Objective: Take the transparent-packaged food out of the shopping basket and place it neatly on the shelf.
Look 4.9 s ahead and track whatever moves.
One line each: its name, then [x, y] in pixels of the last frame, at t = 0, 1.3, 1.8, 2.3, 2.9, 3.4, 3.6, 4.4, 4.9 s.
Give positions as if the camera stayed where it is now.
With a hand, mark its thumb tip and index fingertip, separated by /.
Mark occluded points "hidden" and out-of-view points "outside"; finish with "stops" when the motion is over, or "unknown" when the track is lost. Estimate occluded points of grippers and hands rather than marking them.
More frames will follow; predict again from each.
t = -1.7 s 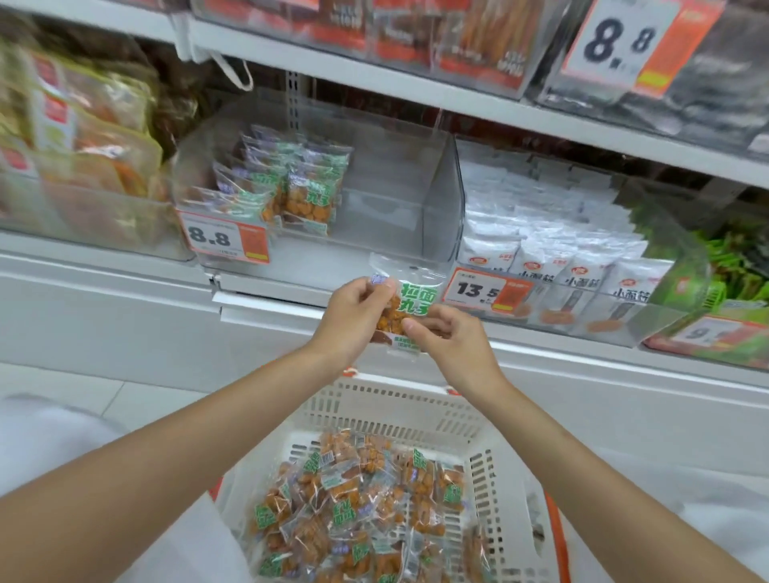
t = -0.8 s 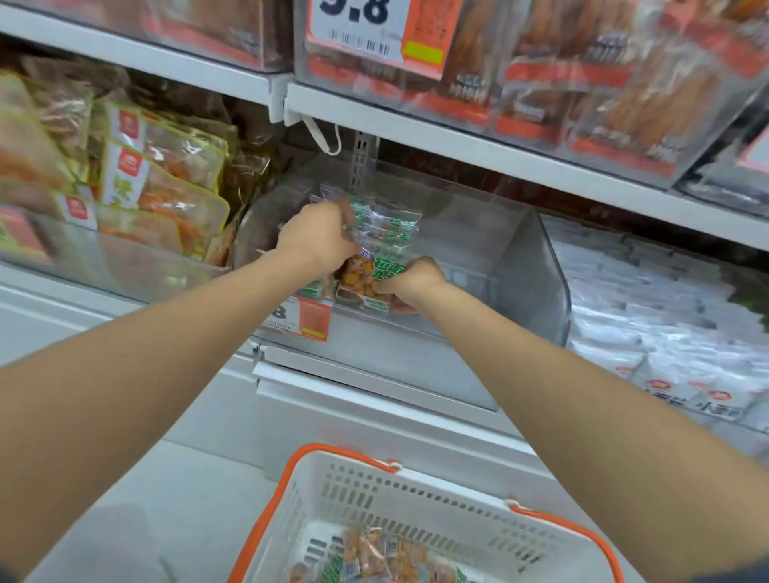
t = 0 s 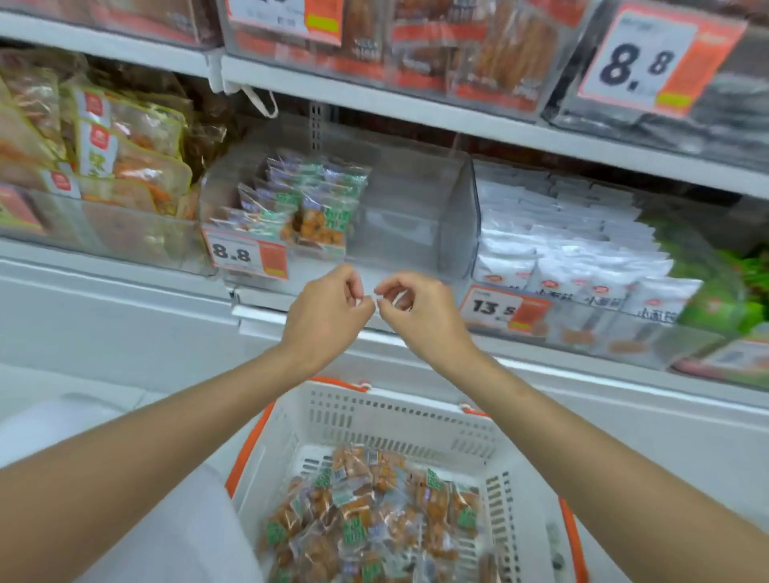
clear snack packet with green label: [430, 492] [408, 465] [391, 393] [359, 229] [319, 222] [321, 230] [325, 236] stops
clear snack packet with green label: [465, 513] [465, 513] [465, 513] [465, 513] [465, 513] [465, 513] [465, 513] [465, 513] [469, 497]
left hand: [365, 302]/[355, 303] [404, 471]/[390, 438] [391, 389]/[390, 380] [354, 247]/[344, 217] [295, 248]/[266, 212] [299, 247]/[266, 214] [311, 248]/[300, 228] [367, 463]/[367, 458] [365, 476]/[365, 472]
right hand: [383, 305]/[374, 300] [412, 436]/[431, 478] [399, 401]/[407, 401] [380, 248]/[390, 231] [331, 236]/[348, 221] [327, 230]/[353, 225] [350, 227]/[347, 215] [451, 546]/[446, 544] [462, 535]/[454, 490]

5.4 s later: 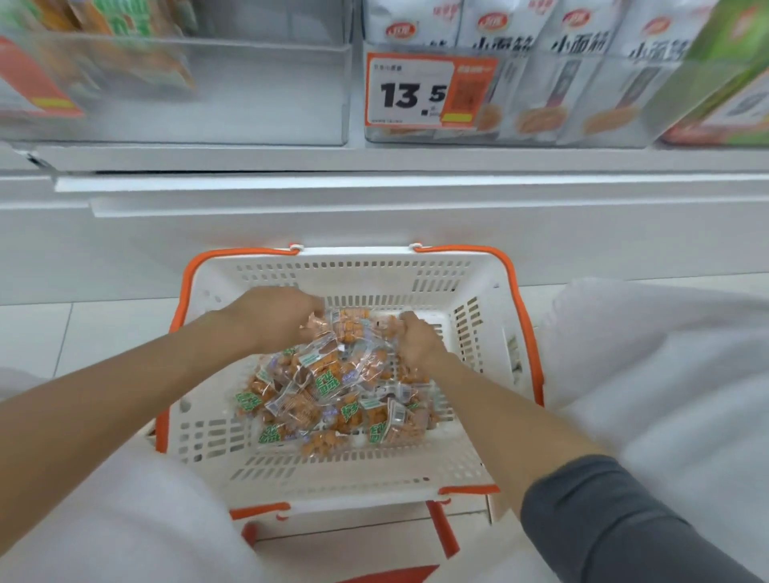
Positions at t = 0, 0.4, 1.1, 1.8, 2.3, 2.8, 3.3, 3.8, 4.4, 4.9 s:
clear snack packet with green label: [394, 327] [327, 285] [285, 218] outside [94, 19] [84, 31] [103, 49] stops
clear snack packet with green label: [407, 418] [407, 418] [407, 418] [407, 418] [407, 418] [407, 418] [407, 418] [407, 418] [407, 415] [312, 290]
left hand: [317, 329]/[324, 314] [326, 335]/[318, 265] [266, 174]/[289, 210] outside outside outside [127, 96]/[109, 102] [297, 307]/[298, 307] [307, 329]/[306, 327] [324, 331]/[320, 259]
right hand: [397, 325]/[396, 328] [340, 243]/[338, 274] [298, 167]/[326, 214] outside [122, 42]/[139, 5] [121, 38]/outside [171, 62]/[145, 43] [389, 354]/[392, 352] [398, 413]/[401, 403] [348, 254]/[356, 281]

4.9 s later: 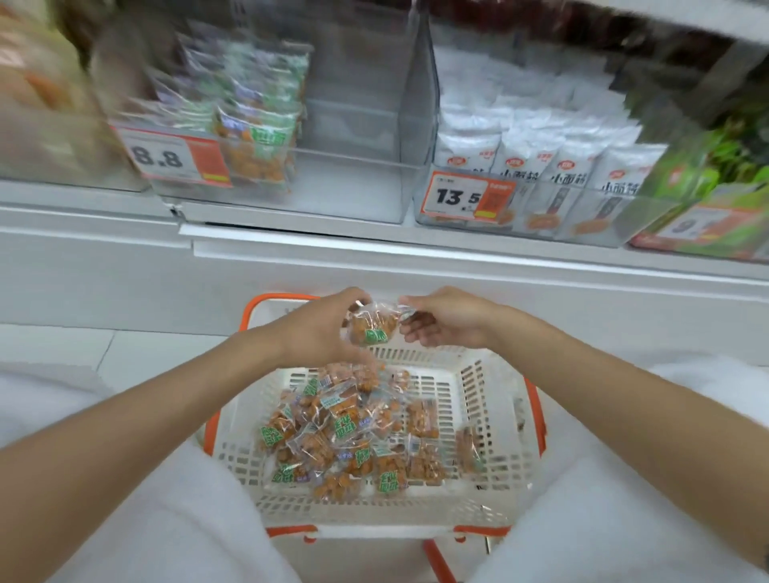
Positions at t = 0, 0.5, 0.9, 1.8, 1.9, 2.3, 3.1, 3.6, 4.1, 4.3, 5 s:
clear snack packet with green label: [375, 325] [356, 301] [355, 289] [228, 79] [238, 101] [251, 152] [259, 164] stops
left hand: [377, 360]/[375, 305] [356, 276]/[364, 297] [342, 243]/[349, 266] [219, 45]/[230, 29] [229, 73]/[242, 70] [244, 124]/[251, 127] [238, 121]/[238, 95] [263, 120]/[251, 121] [343, 314]/[341, 318] [338, 349]/[337, 356] [334, 364]/[334, 373]
right hand: [397, 303]/[400, 326] [367, 297]/[368, 295] [369, 281]/[375, 298] [249, 99]/[272, 78] [251, 118]/[271, 101] [261, 126]/[275, 148] [247, 98]/[271, 117] [305, 123]/[292, 114] [379, 317]/[372, 318] [406, 378]/[405, 381] [432, 446]/[423, 414]

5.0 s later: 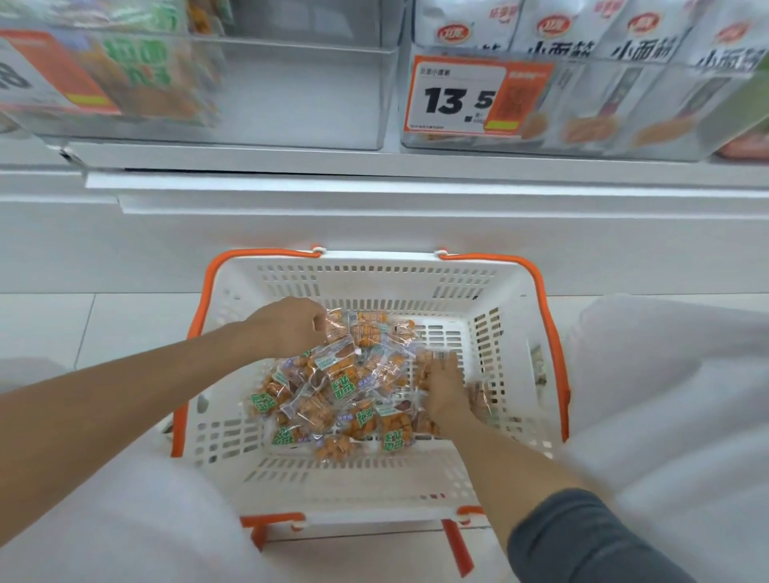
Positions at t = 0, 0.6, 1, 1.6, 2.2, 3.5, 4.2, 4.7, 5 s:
clear snack packet with green label: [427, 417] [385, 326] [328, 304] [309, 263] outside outside stops
left hand: [318, 330]/[319, 339] [342, 317]/[346, 285] [359, 363]/[349, 257] [322, 223]/[324, 254] outside outside [311, 254]/[309, 270] [338, 340]/[327, 345] [334, 335]/[326, 344]
right hand: [440, 401]/[431, 367] [399, 288]/[402, 281] [363, 281]/[360, 281] [346, 263]/[352, 261] outside outside [352, 237]/[342, 227] [383, 388]/[392, 340] [386, 384]/[402, 352]

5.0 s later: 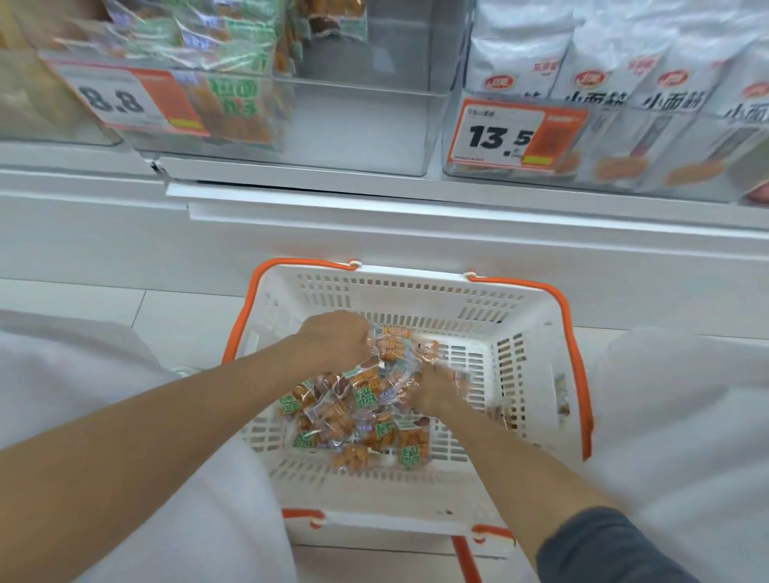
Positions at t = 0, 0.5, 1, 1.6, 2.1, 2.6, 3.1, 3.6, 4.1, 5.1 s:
clear snack packet with green label: [400, 385] [399, 335] [355, 296] [366, 295] [367, 285] [364, 86] outside outside outside outside
clear snack packet with green label: [501, 417] [501, 417] [501, 417] [501, 417] [501, 417] [501, 417] hidden hidden hidden [503, 438]
left hand: [365, 344]/[357, 352] [375, 290]/[362, 321] [368, 290]/[370, 281] [354, 277]/[354, 261] [378, 267]/[379, 266] [357, 74]/[349, 49] [242, 16]/[244, 18] [248, 33]/[243, 11] [246, 29]/[243, 9] [358, 328]/[350, 327]
right hand: [407, 399]/[424, 369] [414, 330]/[420, 316] [400, 254]/[393, 269] [393, 245]/[392, 271] [387, 252]/[387, 245] [374, 148]/[378, 120] [332, 25]/[369, 16] [345, 21]/outside [343, 15]/[373, 5] [493, 409]/[489, 414]

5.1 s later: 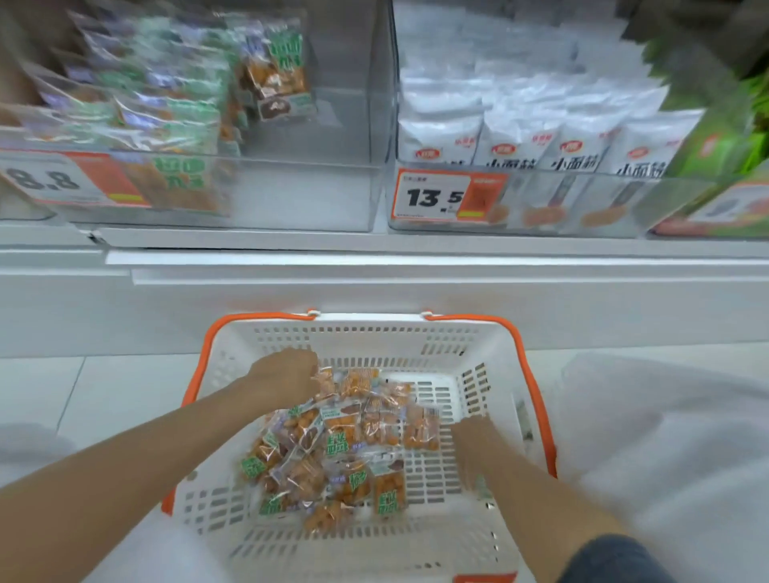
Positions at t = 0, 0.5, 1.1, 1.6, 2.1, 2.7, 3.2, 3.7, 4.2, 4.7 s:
clear snack packet with green label: [476, 471] [423, 433] [297, 325] [300, 245] [254, 27] [282, 74] [280, 66] [274, 83] stops
left hand: [319, 379]/[311, 378] [324, 380]/[320, 380] [305, 267]/[295, 288] [304, 208]/[302, 212] [239, 1]/[234, 15] [226, 32]/[206, 9] [218, 25]/[214, 11] [203, 40]/[199, 36] [314, 321]/[300, 330] [315, 415]/[297, 429]
right hand: [463, 443]/[460, 449] [427, 458]/[422, 421] [298, 317]/[319, 310] [318, 266]/[324, 235] [248, 62]/[272, 55] [280, 97]/[325, 84] [267, 94]/[304, 68] [273, 64]/[278, 46] [332, 314]/[322, 310] [397, 485]/[387, 454]

